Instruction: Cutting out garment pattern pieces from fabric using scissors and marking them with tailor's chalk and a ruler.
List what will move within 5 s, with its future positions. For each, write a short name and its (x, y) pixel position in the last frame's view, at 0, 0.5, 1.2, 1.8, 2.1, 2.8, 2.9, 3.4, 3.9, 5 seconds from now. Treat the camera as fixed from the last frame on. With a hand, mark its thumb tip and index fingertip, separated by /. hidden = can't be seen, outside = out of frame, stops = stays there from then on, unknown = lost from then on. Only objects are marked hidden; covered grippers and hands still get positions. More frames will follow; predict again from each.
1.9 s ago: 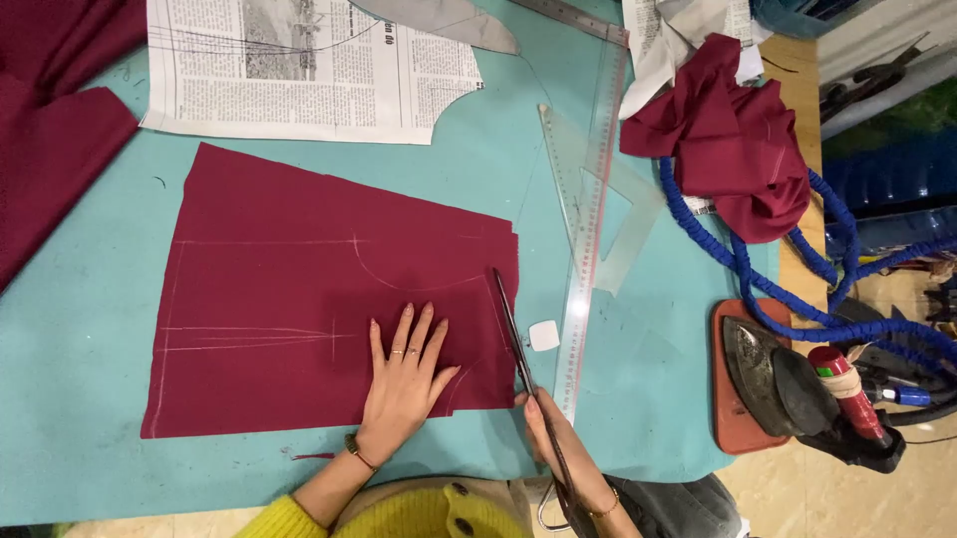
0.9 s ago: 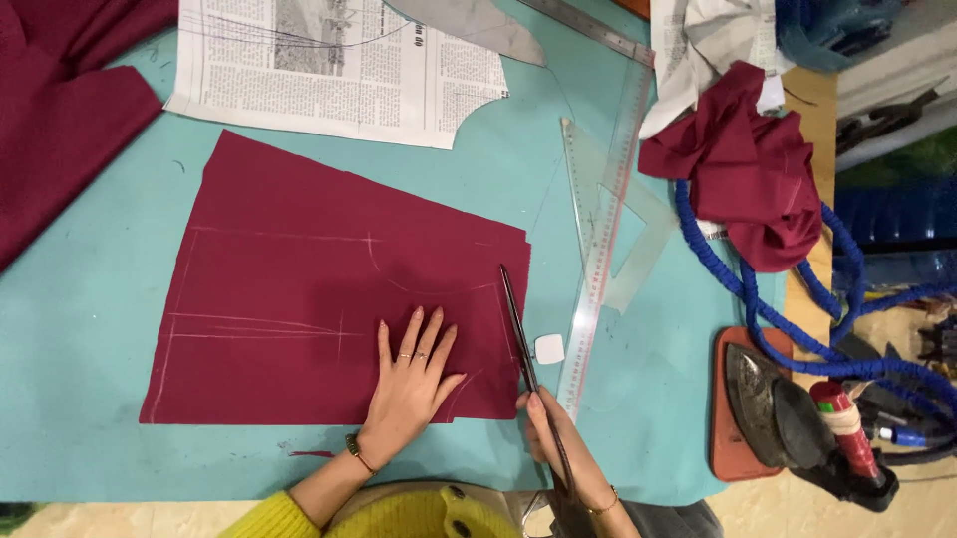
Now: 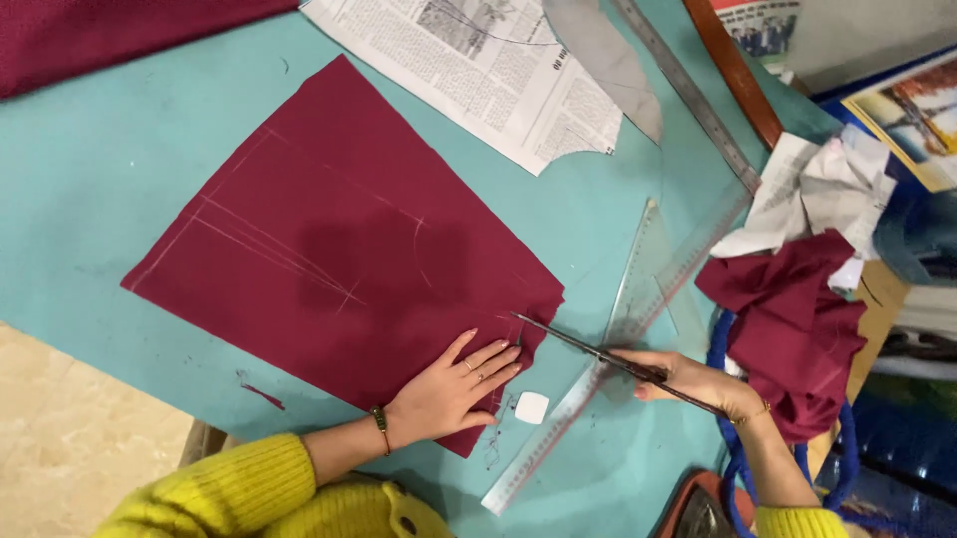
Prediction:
large dark metal tailor's scissors: (610, 359) (597, 338) (597, 343) (583, 340) (571, 340) (551, 347) (550, 347) (526, 358) (504, 366) (449, 367)
left hand: (499, 423)/(521, 363) (499, 423)/(524, 364) (500, 421)/(523, 364) (500, 421)/(523, 364) (500, 421)/(523, 364) (499, 422)/(523, 364) (498, 422)/(522, 363) (499, 423)/(519, 364) (495, 433)/(511, 379) (420, 447)/(463, 392)
right hand: (630, 394)/(606, 353) (622, 368)/(593, 337) (616, 370)/(590, 349) (598, 368)/(578, 346) (582, 369)/(569, 358) (556, 373)/(551, 373) (553, 374)/(550, 375) (527, 380)/(529, 396) (511, 388)/(503, 412) (440, 389)/(440, 416)

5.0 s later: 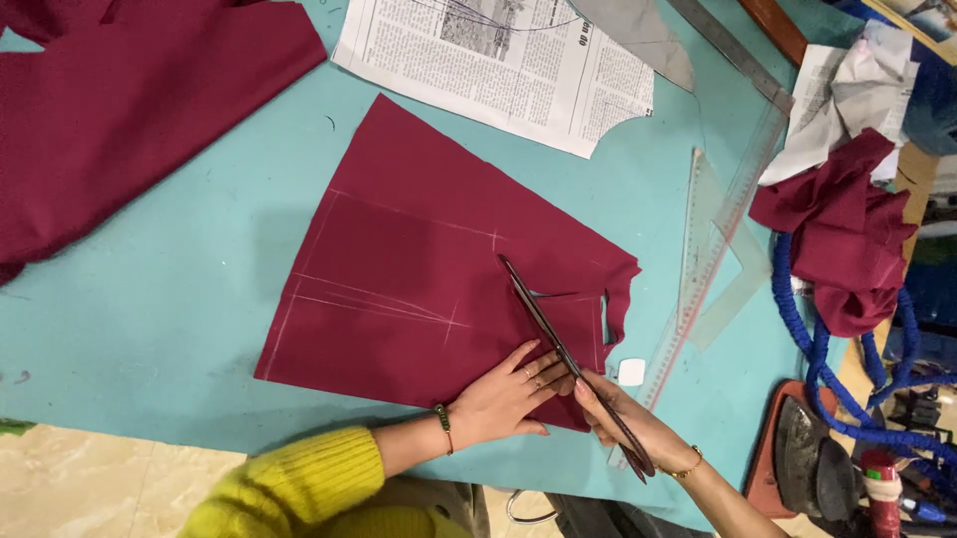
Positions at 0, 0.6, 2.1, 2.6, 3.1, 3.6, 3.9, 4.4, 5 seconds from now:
large dark metal tailor's scissors: (568, 362) (535, 363) (493, 358) (496, 340) (575, 316) (592, 255) (587, 239) (586, 236) (563, 224)
left hand: (550, 434)/(573, 376) (544, 425)/(571, 379) (539, 429)/(568, 377) (518, 375)/(558, 360) (545, 411)/(559, 352) (524, 328)/(508, 261) stops
right hand: (570, 384)/(574, 407) (533, 386)/(519, 402) (454, 364)/(442, 375) (504, 362)/(461, 374) (596, 348)/(562, 329) (617, 282)/(586, 254) (610, 262)/(579, 236) (601, 255)/(574, 235) (574, 244)/(546, 227)

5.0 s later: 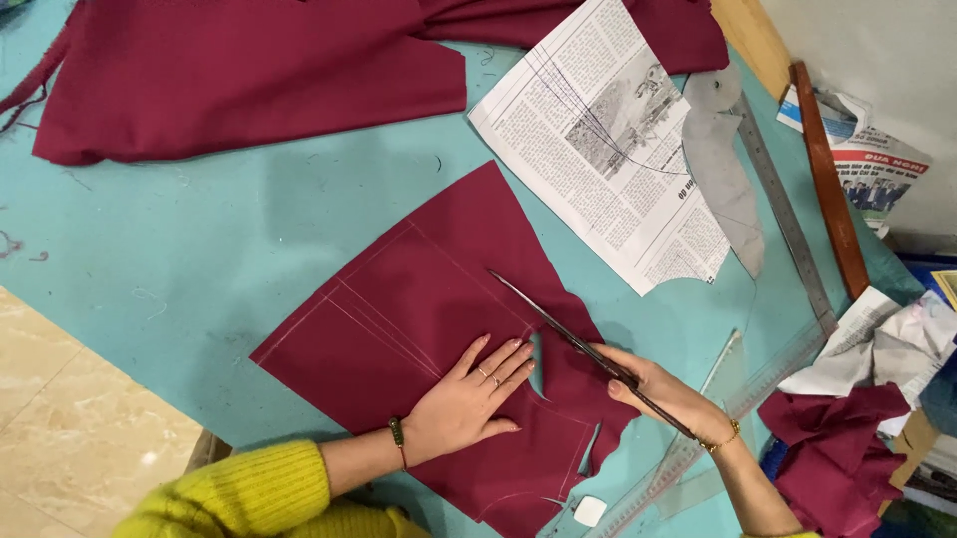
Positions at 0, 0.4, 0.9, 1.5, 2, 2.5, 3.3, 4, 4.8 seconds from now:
large dark metal tailor's scissors: (598, 356) (581, 344) (566, 335) (554, 321) (545, 311) (537, 304) (519, 292) (537, 288) (705, 306)
chalk-marked maroon fabric bodice piece: (440, 347) (440, 347) (441, 346) (444, 347) (442, 346) (442, 345) (442, 348) (439, 351) (428, 367)
maroon fabric offcut: hidden hidden hidden hidden hidden hidden hidden (513, 240) (641, 322)
right hand: (602, 382)/(579, 347) (589, 369)/(565, 355) (572, 360)/(562, 371) (555, 344)/(567, 360) (541, 331)/(565, 350) (536, 325)/(557, 346) (522, 314)/(545, 336) (537, 320)/(566, 329) (718, 352)/(723, 340)

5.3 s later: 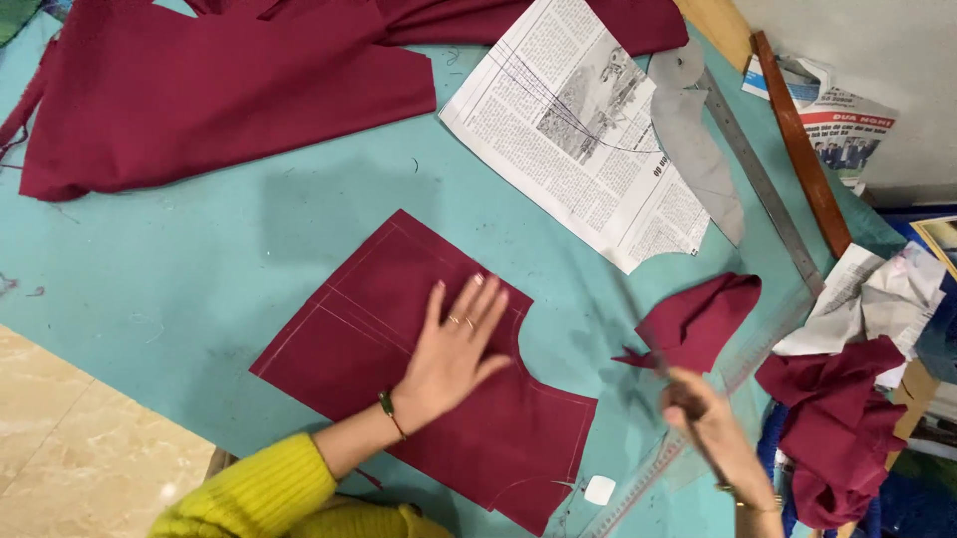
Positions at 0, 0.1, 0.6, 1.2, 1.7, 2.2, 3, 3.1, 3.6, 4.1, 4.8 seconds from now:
large dark metal tailor's scissors: (655, 359) (626, 377) (614, 389) (608, 371) (604, 363) (595, 357) (579, 351) (579, 350) (572, 347) (560, 340) (547, 332)
left hand: (513, 363)/(505, 294) (502, 339)/(488, 273) (511, 390)/(506, 320) (509, 447)/(515, 379) (509, 449)/(516, 382) (509, 438)/(512, 370) (465, 354)/(448, 293) (465, 354)/(447, 293) (466, 356)/(447, 294) stops
right hand: (667, 411)/(667, 375) (643, 423)/(624, 395) (644, 427)/(599, 393) (622, 401)/(593, 365) (617, 394)/(593, 363) (602, 387)/(581, 359) (585, 380)/(567, 365) (584, 380)/(566, 362) (578, 376)/(562, 365) (569, 372)/(558, 369) (552, 356)/(549, 356)

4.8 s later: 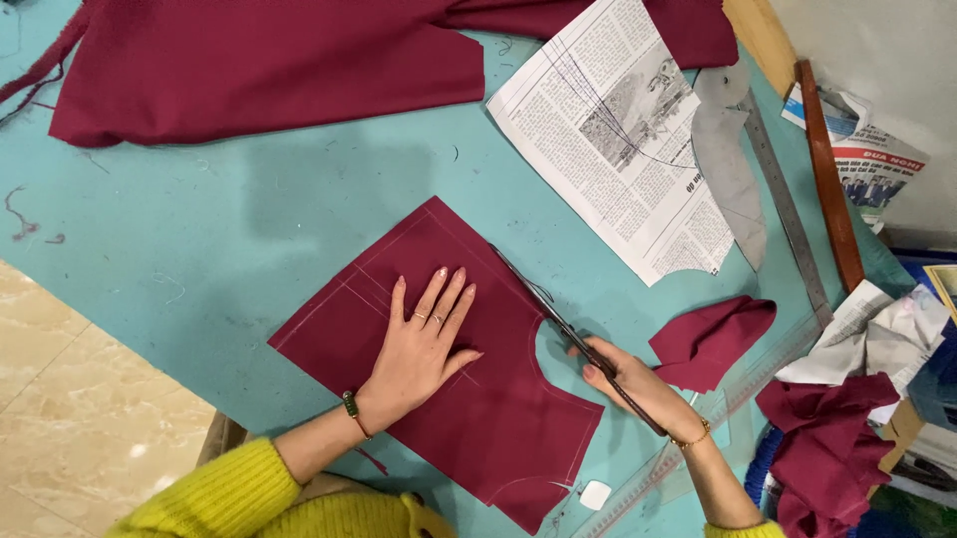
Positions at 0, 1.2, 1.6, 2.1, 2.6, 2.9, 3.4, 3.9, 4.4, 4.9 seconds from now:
large dark metal tailor's scissors: (570, 333) (555, 321) (555, 322) (641, 372) outside outside stops
chalk-marked maroon fabric bodice piece: (447, 362) (447, 364) (449, 364) (443, 359) (472, 359) (476, 370) (479, 372) (477, 386) (456, 379) (436, 387)
white tailor's chalk: (595, 495) (595, 495) (595, 495) (595, 495) (595, 495) (595, 495) (603, 486) (616, 499) outside (570, 459)
long clear plastic ruler: (700, 429) (700, 429) (700, 429) (700, 429) (700, 429) (700, 429) (696, 444) (679, 439) (708, 469) (452, 295)
left hand: (483, 353)/(477, 288) (482, 356)/(474, 290) (482, 357)/(474, 291) (479, 362)/(472, 297) (502, 448)/(520, 388) (502, 498)/(534, 448) outside/(552, 492) (474, 519)/(515, 474) (382, 443)/(403, 387) (387, 408)/(372, 347)
right hand: (575, 358)/(567, 357) (561, 347)/(559, 347) (563, 347)/(560, 348) (625, 399)/(619, 386) (641, 537)/outside outside (593, 490)/(621, 492) (612, 494)/(617, 498) outside (577, 460)/(566, 464)

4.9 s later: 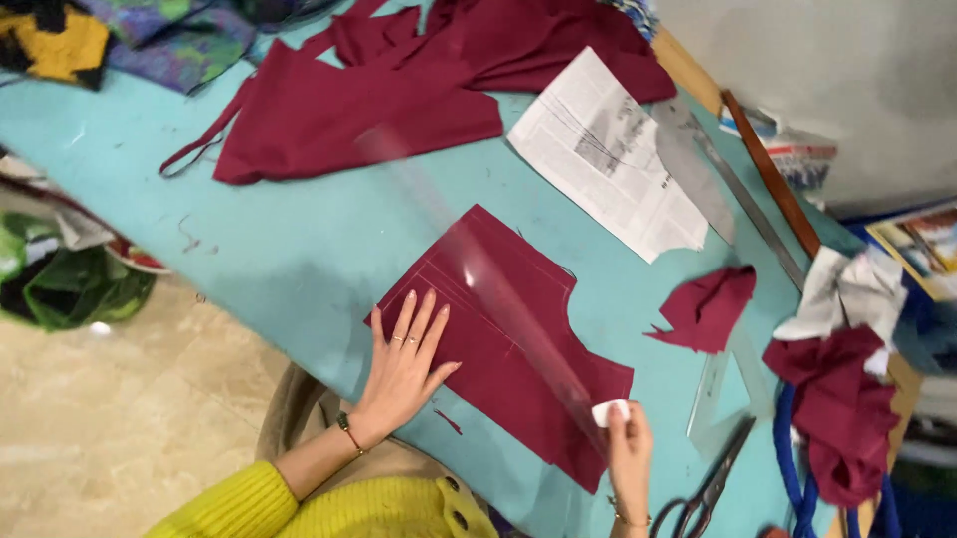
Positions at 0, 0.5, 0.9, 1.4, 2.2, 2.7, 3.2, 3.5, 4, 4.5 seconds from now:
chalk-marked maroon fabric bodice piece: (496, 338) (502, 345) (507, 341) (505, 339) (502, 337) (500, 336) (500, 342) (500, 344) (502, 343) (469, 358)
white tailor's chalk: (610, 412) (575, 383) (573, 384) (568, 388) (573, 384) (565, 360) (443, 273) (425, 263) (521, 258) (473, 383)
long clear plastic ruler: (486, 299) (465, 323) (464, 318) (461, 320) (459, 314) (456, 313) (442, 311) (444, 313) (451, 317) (373, 251)
left hand: (458, 363)/(446, 308) (445, 330)/(420, 289) (446, 321)/(420, 282) (457, 321)/(418, 281) (466, 321)/(414, 287) (466, 322)/(429, 308) (464, 324)/(435, 295) (466, 326)/(436, 295) (487, 365)/(472, 330) (488, 387)/(442, 388)
right hand: (616, 410)/(607, 419) (577, 379)/(572, 390) (574, 380)/(568, 389) (570, 384)/(565, 392) (575, 380)/(569, 388) (567, 358)/(560, 361) (438, 273)/(434, 258) (428, 270)/(423, 259) (522, 256)/(532, 256) (474, 371)/(476, 360)

